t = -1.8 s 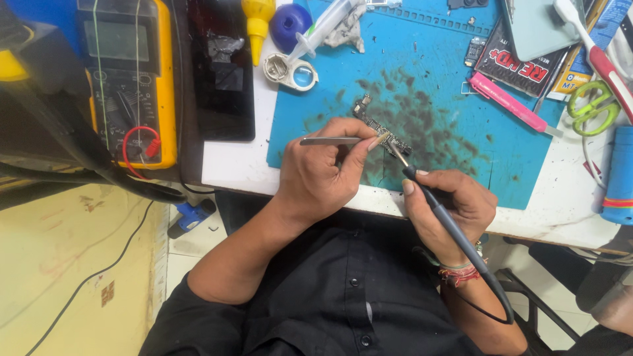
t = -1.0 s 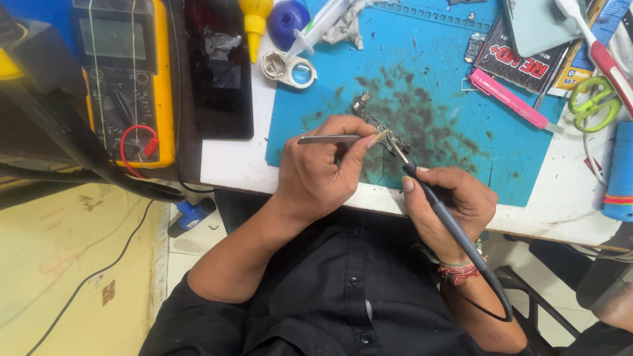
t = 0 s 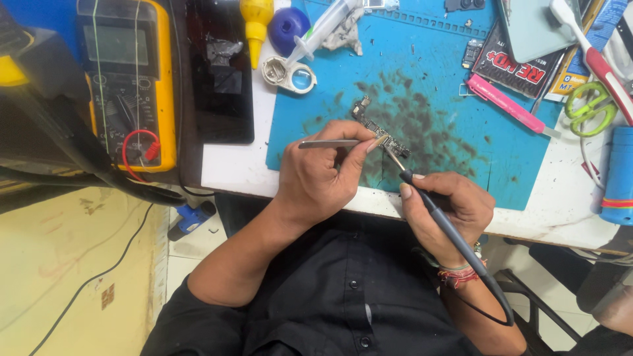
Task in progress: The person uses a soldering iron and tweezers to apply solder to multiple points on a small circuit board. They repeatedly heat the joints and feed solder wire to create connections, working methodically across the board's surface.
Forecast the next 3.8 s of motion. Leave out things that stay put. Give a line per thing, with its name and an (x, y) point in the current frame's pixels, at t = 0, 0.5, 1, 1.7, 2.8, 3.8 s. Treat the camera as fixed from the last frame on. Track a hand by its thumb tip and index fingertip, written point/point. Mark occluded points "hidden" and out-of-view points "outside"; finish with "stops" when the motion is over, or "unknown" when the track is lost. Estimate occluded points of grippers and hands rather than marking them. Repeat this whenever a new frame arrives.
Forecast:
metal tweezers: (338, 143) (337, 145) (337, 143) (337, 144) (317, 138) (327, 153)
small circuit board: (378, 132) (378, 132) (378, 132) (378, 132) (389, 144) (388, 122)
left hand: (372, 141)/(367, 136) (372, 141)/(367, 136) (371, 141)/(368, 136) (372, 141)/(367, 136) (358, 146)/(354, 146) (365, 146)/(364, 134)
right hand: (407, 184)/(419, 177) (409, 183)/(421, 177) (411, 178)/(424, 171) (410, 181)/(422, 175) (418, 182)/(424, 165) (408, 180)/(422, 173)

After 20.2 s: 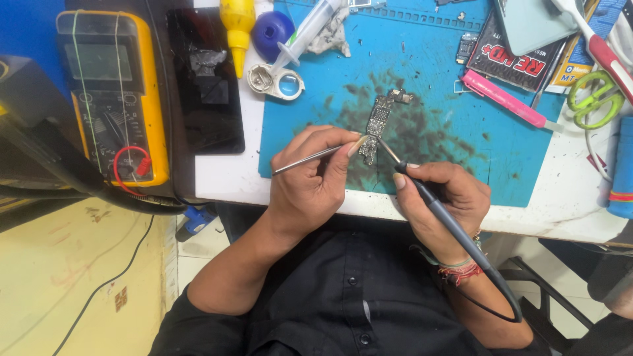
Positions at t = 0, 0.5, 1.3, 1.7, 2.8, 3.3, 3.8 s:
grey soldering iron: (441, 214) (441, 213) (447, 217) (456, 210) (436, 184) (429, 213) (422, 219)
metal tweezers: (318, 154) (319, 154) (318, 154) (301, 157) (295, 155) (311, 161) (316, 164)
small circuit board: (378, 120) (378, 120) (378, 120) (378, 120) (375, 140) (377, 128) (377, 128)
left hand: (355, 144)/(354, 136) (355, 143)/(353, 134) (354, 143)/(353, 135) (347, 142)/(347, 135) (339, 144)/(338, 136) (348, 146)/(342, 137) (350, 146)/(344, 138)
right hand: (401, 175)/(412, 167) (402, 175)/(414, 168) (410, 179)/(420, 174) (425, 172)/(432, 160) (401, 159)/(426, 123) (395, 177)/(408, 168) (387, 181)/(401, 175)

